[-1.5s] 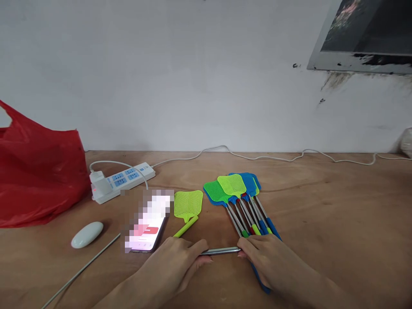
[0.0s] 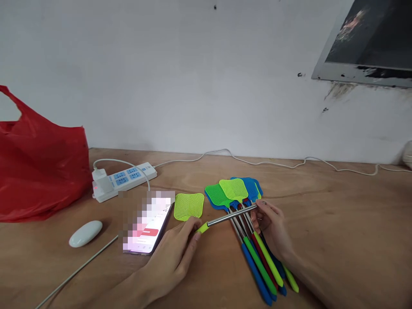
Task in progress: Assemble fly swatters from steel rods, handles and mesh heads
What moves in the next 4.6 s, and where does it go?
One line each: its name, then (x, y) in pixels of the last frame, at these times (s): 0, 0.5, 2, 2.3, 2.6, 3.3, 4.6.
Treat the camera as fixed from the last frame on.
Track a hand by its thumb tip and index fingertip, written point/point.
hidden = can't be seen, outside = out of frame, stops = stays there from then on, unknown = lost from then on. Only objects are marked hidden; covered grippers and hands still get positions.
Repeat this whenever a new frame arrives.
telescopic steel rod: (232, 215) (232, 215) (231, 226) (243, 215) (245, 217) (242, 213) (240, 216)
lime green handle: (198, 231) (195, 230) (200, 240) (209, 234) (215, 241) (271, 262) (279, 272)
lime green mesh head: (189, 206) (189, 206) (189, 206) (189, 206) (189, 206) (203, 244) (197, 245)
left hand: (199, 234)/(203, 237) (196, 230)/(197, 236) (202, 240)/(201, 244) (202, 240)/(201, 245) (205, 243)/(206, 249) (200, 238)/(206, 220) (202, 233)/(199, 216)
right hand: (255, 201)/(256, 213) (256, 200)/(257, 213) (247, 212)/(246, 231) (253, 204)/(250, 217) (241, 219)/(235, 223) (241, 211)/(231, 215) (240, 218)/(232, 220)

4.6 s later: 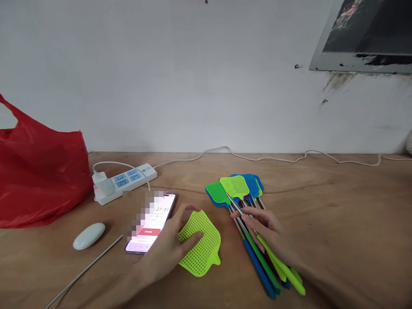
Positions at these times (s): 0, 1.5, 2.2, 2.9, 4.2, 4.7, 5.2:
telescopic steel rod: (241, 213) (242, 242) (242, 247) (244, 250) (247, 216) stops
lime green handle: (281, 266) (306, 274) (309, 282) (307, 282) (276, 268) (273, 262) (273, 262)
lime green mesh head: (199, 243) (190, 226) (192, 226) (195, 228) (232, 189) stops
left hand: (203, 231)/(200, 214) (187, 212)/(187, 199) (195, 217)/(189, 191) (197, 218)/(193, 193) (200, 230)/(205, 222) (187, 246)/(207, 231) (190, 245)/(206, 244)
right hand: (241, 214)/(233, 217) (242, 244)/(236, 261) (239, 245)/(233, 267) (238, 248)/(235, 268) (246, 219)/(244, 208) (260, 217)/(258, 218) (265, 211)/(267, 211)

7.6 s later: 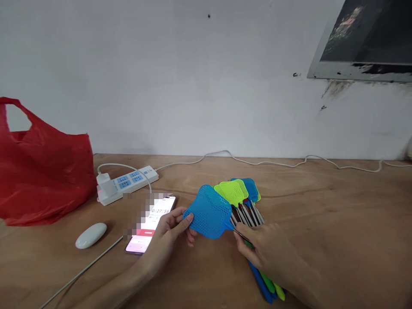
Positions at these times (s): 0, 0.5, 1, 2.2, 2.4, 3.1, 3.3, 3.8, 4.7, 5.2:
blue mesh head: (209, 212) (206, 211) (200, 215) (193, 212) (191, 209) (189, 205) stops
blue handle: hidden hidden hidden hidden (310, 288) (274, 273) (221, 239) (203, 240) stops
telescopic steel rod: (247, 240) (245, 240) (254, 222) (256, 222) (255, 221) (261, 219) (250, 212) (238, 221) (238, 222) (246, 216)
left hand: (198, 214)/(195, 225) (193, 211)/(189, 216) (192, 206)/(189, 204) (203, 238)/(206, 221) (203, 234)/(203, 217) (202, 232)/(196, 212) (201, 229)/(200, 210) (209, 247)/(210, 244) (214, 243)/(208, 262) (213, 239)/(198, 263)
right hand: (239, 232)/(241, 241) (235, 235)/(241, 246) (248, 218)/(250, 224) (246, 217)/(254, 230) (245, 216)/(253, 232) (254, 199)/(250, 213) (253, 201)/(247, 209) (245, 211)/(235, 221) (246, 213)/(240, 221) (264, 198)/(257, 206)

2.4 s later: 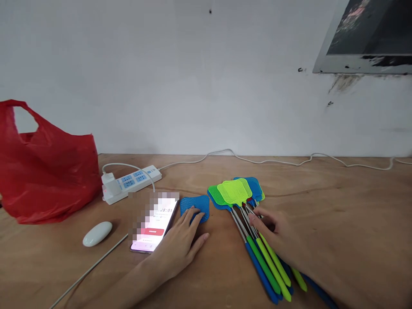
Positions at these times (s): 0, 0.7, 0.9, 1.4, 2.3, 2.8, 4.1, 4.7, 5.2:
blue handle: (319, 292) (280, 275) (225, 239) (206, 241) (206, 243) (208, 240) (177, 223) (171, 228) (171, 228)
telescopic steel rod: (259, 221) (265, 219) (254, 212) (242, 221) (242, 222) (250, 215) (246, 245) (224, 240) (223, 237)
left hand: (207, 234)/(206, 216) (205, 231)/(199, 211) (204, 229)/(203, 209) (213, 246)/(214, 243) (217, 243)/(212, 261) (217, 238)/(201, 262) (198, 234)/(198, 242) (215, 256)/(204, 264) (210, 246)/(206, 254)
right hand: (249, 215)/(257, 231) (258, 199)/(254, 213) (257, 200)/(251, 208) (249, 211)/(239, 220) (249, 212)/(244, 221) (268, 198)/(261, 206) (253, 204)/(247, 214) (243, 217)/(237, 223) (236, 233)/(234, 233)

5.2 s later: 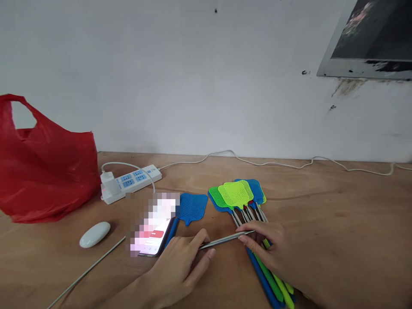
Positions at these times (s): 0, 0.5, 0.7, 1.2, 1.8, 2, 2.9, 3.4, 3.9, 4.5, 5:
telescopic steel rod: (224, 240) (226, 244) (228, 243) (226, 239) (232, 265) (231, 259) (215, 263) (216, 268) (219, 267) (218, 255) (219, 254)
left hand: (211, 250)/(207, 258) (211, 251)/(207, 262) (213, 249)/(207, 265) (210, 242)/(204, 256) (232, 263)/(225, 281) (229, 261)/(223, 273) (209, 268)/(209, 278) (210, 271)/(209, 283) (215, 270)/(210, 285) (194, 261)/(187, 274) (199, 255)/(189, 267)
right hand: (238, 236)/(236, 236) (243, 239)/(251, 257) (245, 235)/(257, 255) (245, 232)/(252, 248) (243, 257)/(246, 275) (249, 253)/(249, 274) (239, 256)/(242, 273) (234, 265)/(236, 275) (246, 259)/(249, 277) (264, 248)/(258, 255) unknown

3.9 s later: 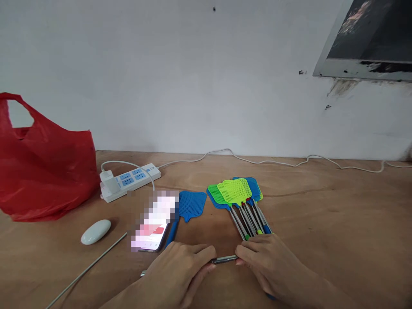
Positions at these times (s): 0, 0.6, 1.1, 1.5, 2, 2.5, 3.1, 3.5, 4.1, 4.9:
telescopic steel rod: (218, 260) (216, 250) (218, 249) (215, 248) (214, 249) (214, 241) (213, 232) (199, 223) (234, 237) (236, 248)
left hand: (213, 263)/(208, 277) (193, 255)/(187, 267) (198, 249)/(189, 261) (202, 252)/(198, 260) (205, 254)/(198, 264) (212, 247)/(206, 257) (209, 246)/(198, 263) (206, 241)/(205, 251) (206, 244)/(210, 249) (206, 244)/(211, 247)
right hand: (243, 252)/(245, 269) (260, 242)/(254, 248) unknown

